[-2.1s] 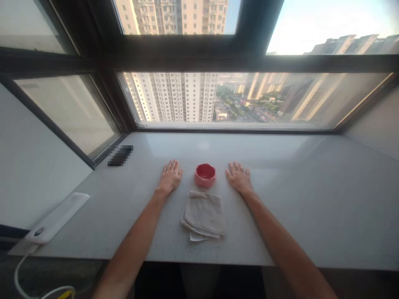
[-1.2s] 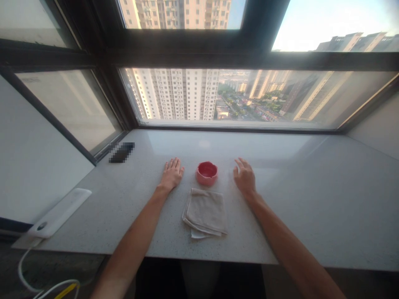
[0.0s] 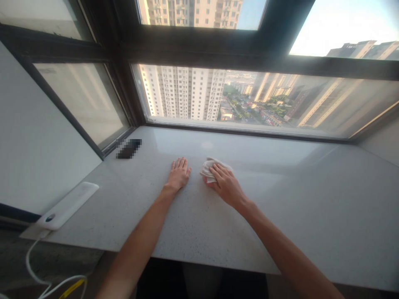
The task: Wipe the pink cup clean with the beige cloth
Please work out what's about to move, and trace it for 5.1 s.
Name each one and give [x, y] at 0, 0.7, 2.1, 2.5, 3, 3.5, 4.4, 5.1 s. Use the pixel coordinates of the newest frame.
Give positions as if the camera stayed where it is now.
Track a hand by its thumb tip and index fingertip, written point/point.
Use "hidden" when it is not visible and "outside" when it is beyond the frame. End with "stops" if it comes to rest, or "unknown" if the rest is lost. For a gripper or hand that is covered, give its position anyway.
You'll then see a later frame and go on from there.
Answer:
pink faceted cup: hidden [212, 171] [216, 185] [217, 184] [217, 183] [217, 187] [215, 185] [216, 184]
beige cloth: [213, 169] [211, 177] [227, 182] [228, 182] [230, 181] [229, 180] [225, 185] [226, 181]
left hand: [189, 168]/[186, 160] [193, 166]/[192, 158] [224, 194]/[218, 172] [225, 193]/[219, 172] [226, 193]/[221, 170] [229, 201]/[224, 176] [220, 183]/[218, 166] [225, 186]/[218, 171]
right hand: [210, 179]/[208, 167] [212, 180]/[210, 182] [230, 173]/[224, 185] [231, 173]/[225, 185] [232, 173]/[228, 183] [231, 173]/[227, 184] stops

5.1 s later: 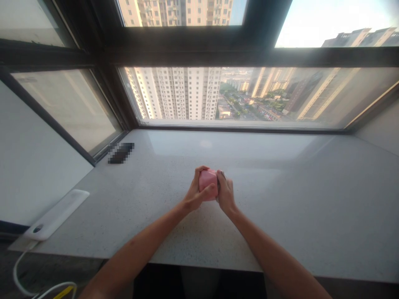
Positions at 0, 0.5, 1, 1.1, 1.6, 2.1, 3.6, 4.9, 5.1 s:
left hand: [214, 185]/[208, 170] [205, 175]/[208, 172] [210, 182]/[206, 171] [208, 178]/[208, 171] [219, 198]/[210, 170] [209, 184]/[207, 168] [211, 184]/[207, 168] [220, 197]/[209, 171] [209, 183]/[207, 167]

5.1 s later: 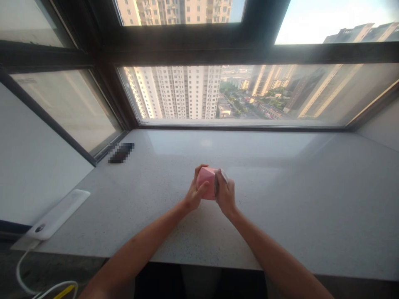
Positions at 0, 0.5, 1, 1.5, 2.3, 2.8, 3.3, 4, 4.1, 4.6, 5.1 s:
beige cloth: [220, 180] [224, 177] [223, 178] [220, 181] [223, 174] [220, 181] [223, 176] [224, 173] [222, 177] [222, 178] [224, 173]
left hand: [208, 182]/[206, 167] [218, 199]/[209, 169] [212, 189]/[206, 167] [206, 181]/[205, 162] [217, 196]/[207, 169] [203, 176]/[208, 166] [218, 194]/[207, 167] [222, 200]/[208, 169] [216, 195]/[208, 168] [211, 189]/[203, 161] [219, 199]/[205, 168]
right hand: [218, 170]/[215, 184] [222, 169]/[219, 182] [218, 170]/[218, 186] [219, 169]/[217, 184] [219, 168]/[218, 184] [216, 174]/[220, 191] [222, 167]/[220, 182] stops

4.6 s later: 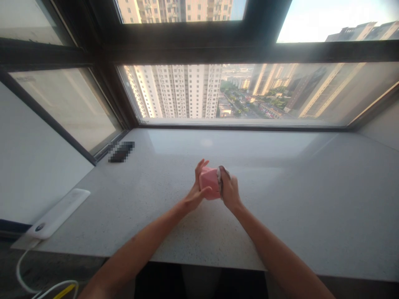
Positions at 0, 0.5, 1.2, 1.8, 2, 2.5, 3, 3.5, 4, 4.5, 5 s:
left hand: [212, 189]/[204, 161] [219, 199]/[206, 167] [203, 175]/[210, 168] [202, 180]/[203, 162] [221, 212]/[212, 170] [211, 193]/[219, 179] [213, 197]/[214, 180] [212, 197]/[213, 179] [213, 199]/[213, 178] [213, 202]/[211, 176] [214, 207]/[210, 174]
right hand: [221, 167]/[220, 182] [222, 168]/[219, 184] [213, 176]/[217, 191] [219, 169]/[217, 181] [219, 167]/[220, 173] [218, 167]/[218, 172] [221, 167]/[220, 180] [220, 168]/[218, 182] [220, 169]/[219, 183] [220, 171]/[219, 185] [219, 174]/[220, 190]

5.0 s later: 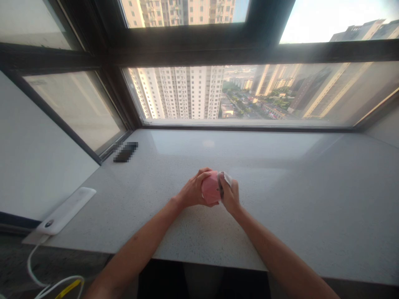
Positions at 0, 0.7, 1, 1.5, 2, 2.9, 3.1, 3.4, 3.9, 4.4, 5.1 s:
pink faceted cup: [211, 188] [212, 188] [211, 188] [212, 188] [212, 188] [210, 187] [209, 188] [209, 189] [207, 188] [208, 182] [205, 176]
left hand: [216, 207]/[212, 174] [217, 209]/[211, 174] [216, 210]/[211, 172] [216, 210]/[211, 173] [216, 211]/[211, 173] [216, 208]/[212, 174] [216, 206]/[213, 175] [210, 191]/[217, 181] [204, 180]/[216, 182] [211, 193]/[208, 167] [212, 189]/[204, 164]
right hand: [222, 174]/[222, 190] [221, 176]/[223, 190] [221, 175]/[223, 190] [221, 176]/[222, 189] [221, 176]/[222, 189] [221, 176]/[222, 190] [220, 177]/[223, 191] [219, 180]/[223, 194] [217, 183]/[220, 199] [217, 176]/[216, 187] [206, 185]/[206, 179]

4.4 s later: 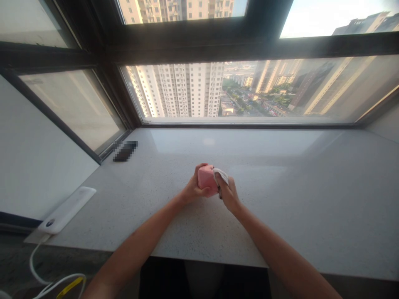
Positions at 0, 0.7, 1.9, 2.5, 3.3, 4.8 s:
pink faceted cup: [208, 180] [205, 174] [208, 174] [210, 178] [213, 180] [215, 184]
left hand: [211, 191]/[207, 165] [212, 187]/[203, 162] [214, 191]/[202, 159] [214, 188]/[208, 159] [219, 195]/[211, 165] [219, 202]/[216, 174]
right hand: [216, 174]/[216, 186] [206, 183]/[206, 178] [212, 176]/[210, 169] [222, 166]/[212, 175] [225, 165]/[213, 175] [224, 164]/[220, 174]

